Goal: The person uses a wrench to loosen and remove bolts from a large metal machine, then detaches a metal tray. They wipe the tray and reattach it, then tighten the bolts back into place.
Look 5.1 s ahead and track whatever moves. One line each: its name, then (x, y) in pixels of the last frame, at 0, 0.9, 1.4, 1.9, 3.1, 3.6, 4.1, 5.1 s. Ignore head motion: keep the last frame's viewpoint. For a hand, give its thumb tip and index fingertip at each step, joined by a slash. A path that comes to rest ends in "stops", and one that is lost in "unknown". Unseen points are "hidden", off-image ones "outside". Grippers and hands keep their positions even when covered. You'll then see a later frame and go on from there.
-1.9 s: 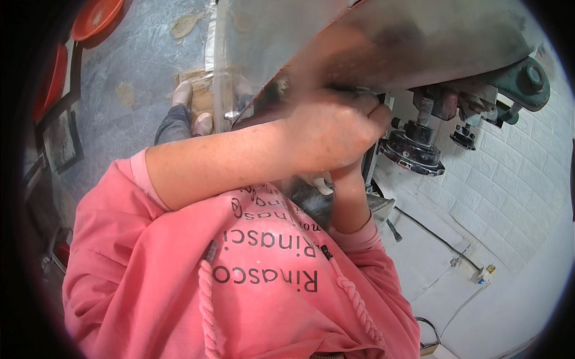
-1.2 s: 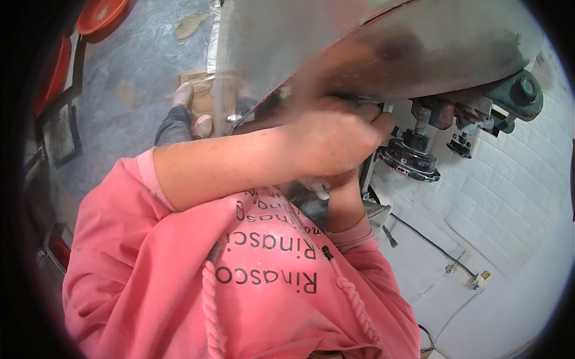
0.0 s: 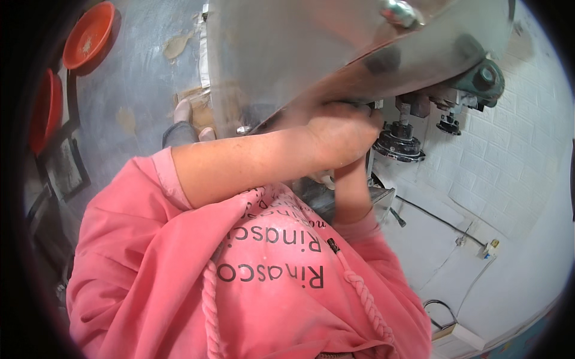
left hand: (365, 131)/(364, 124) (367, 132)/(368, 128) (355, 141)/(358, 129) (355, 133)/(355, 125) (363, 129)/(365, 122) (370, 133)/(376, 127) (369, 129)/(380, 122) (365, 126)/(370, 116)
right hand: (349, 112)/(344, 96) (344, 123)/(343, 108) (332, 125)/(337, 112) (336, 125)/(339, 107) (343, 116)/(341, 100) (374, 97)/(367, 83) (362, 124)/(348, 105) (358, 97)/(347, 84)

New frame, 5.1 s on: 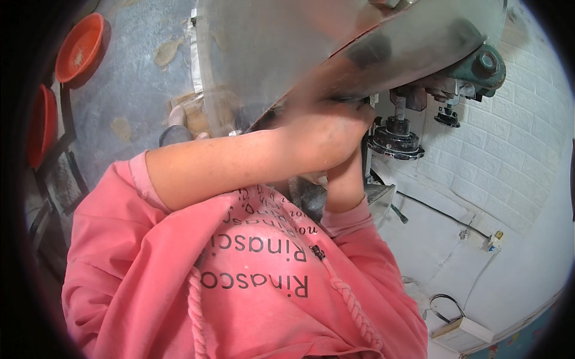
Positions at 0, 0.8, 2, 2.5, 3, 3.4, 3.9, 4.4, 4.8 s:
black L-shaped hex key: hidden hidden (360, 118) (360, 113) (356, 115) (348, 126) (363, 141) (364, 112) (356, 127)
left hand: (360, 122)/(364, 112) (353, 131)/(351, 123) (314, 139)/(333, 121) (325, 131)/(336, 112) (314, 128)/(324, 114) (337, 157)/(331, 160) (369, 173)/(358, 189) (356, 128)/(359, 105) (346, 125)/(357, 103)
right hand: (351, 93)/(339, 80) (355, 91)/(342, 85) (364, 117)/(364, 110) (360, 116)/(367, 102) (374, 125)/(377, 106) (354, 129)/(345, 116) (376, 138)/(357, 144) (378, 79)/(373, 66) (379, 91)/(378, 77)

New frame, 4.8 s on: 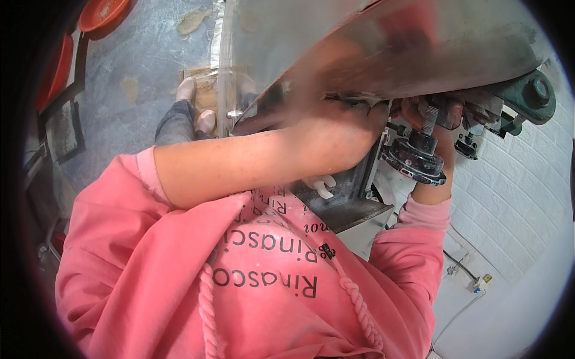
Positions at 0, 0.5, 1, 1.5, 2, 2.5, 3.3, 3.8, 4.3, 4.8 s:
black L-shaped hex key: (371, 133) (356, 152) (340, 171) (340, 134) (350, 121) (352, 113) (358, 112) (357, 142) (375, 138) (370, 133)
left hand: (358, 129)/(377, 107) (366, 130)/(386, 109) (354, 143)/(338, 149) (309, 157)/(288, 148) (318, 123)/(293, 122) (323, 113)/(302, 112) (324, 126)/(310, 121) (348, 168)/(336, 196) (346, 174)/(324, 178) (369, 132)/(378, 123)
right hand: (403, 100)/(404, 85) (408, 99)/(399, 92) (346, 177)/(327, 175) (338, 139)/(323, 137) (377, 125)/(362, 114) (382, 120)/(364, 105) (383, 120)/(370, 107) (382, 134)/(368, 129) (375, 154)/(365, 150) (393, 123)/(389, 109)

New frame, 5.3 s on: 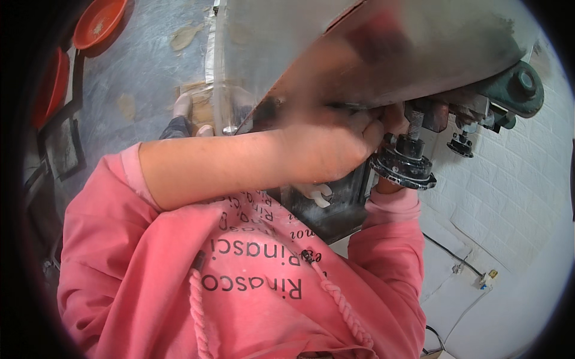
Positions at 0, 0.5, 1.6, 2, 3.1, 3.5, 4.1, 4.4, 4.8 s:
black L-shaped hex key: (355, 136) (349, 131) (342, 128) (343, 126) (352, 132) (337, 122) (342, 135) (343, 120) (341, 131)
left hand: (358, 140)/(365, 130) (336, 142)/(339, 132) (316, 128)/(296, 141) (313, 129)/(296, 131) (322, 137)/(315, 132) (298, 129)/(289, 127) (307, 142)/(296, 141) (313, 128)/(293, 128) (309, 141)/(296, 138)
right hand: (403, 87)/(399, 75) (350, 152)/(341, 147) (368, 131)/(355, 123) (367, 131)/(359, 121) (379, 152)/(388, 124) (370, 138)/(363, 119) (387, 148)/(373, 130) (388, 146)/(378, 124) (379, 143)/(365, 128)

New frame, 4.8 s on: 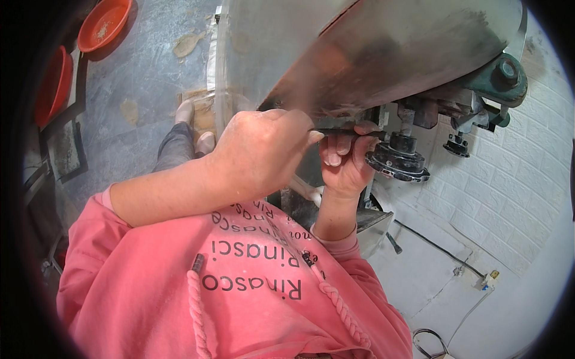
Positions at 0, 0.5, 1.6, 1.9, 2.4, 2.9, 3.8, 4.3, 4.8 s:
black L-shaped hex key: (338, 132) (336, 130) (324, 129) (333, 135) (338, 129) (338, 128) (338, 122) (338, 127) (344, 134)
left hand: (308, 141)/(296, 138) (305, 139)/(293, 136) (304, 129)/(301, 121) (304, 152)/(290, 150) (313, 139)/(295, 134) (314, 132)/(296, 134) (313, 128)/(301, 126) (313, 132)/(297, 132) (320, 151)/(308, 153)
right hand: (375, 143)/(361, 129) (371, 144)/(360, 129) (373, 156)/(360, 136) (369, 140)/(356, 135) (372, 144)/(360, 130) (373, 143)/(364, 131) (374, 143)/(366, 128) (375, 143)/(367, 130) (379, 146)/(369, 127)

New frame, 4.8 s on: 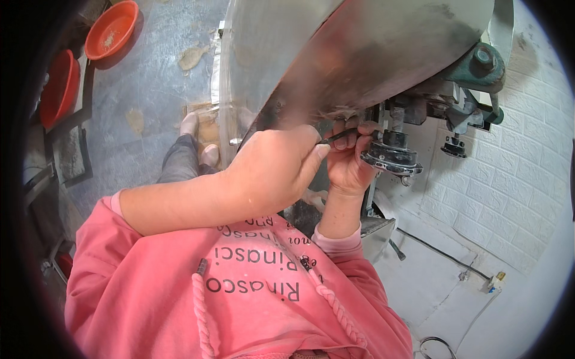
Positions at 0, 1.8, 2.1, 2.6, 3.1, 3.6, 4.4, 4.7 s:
black L-shaped hex key: (340, 136) (334, 152) (330, 151) (305, 150) (279, 150) hidden hidden hidden
left hand: (318, 151)/(306, 154) (330, 141)/(336, 127) (333, 147)/(336, 128) (328, 137)/(337, 107) (316, 125)/(318, 111) (443, 139)/(432, 133) (457, 128)/(447, 122) (453, 127)/(442, 120)
right hand: (374, 146)/(364, 129) (340, 132)/(336, 148) (333, 124)/(332, 149) (320, 112)/(321, 139) (308, 103)/(311, 117) (391, 154)/(380, 152) (412, 129)/(408, 125) (412, 124)/(413, 121)

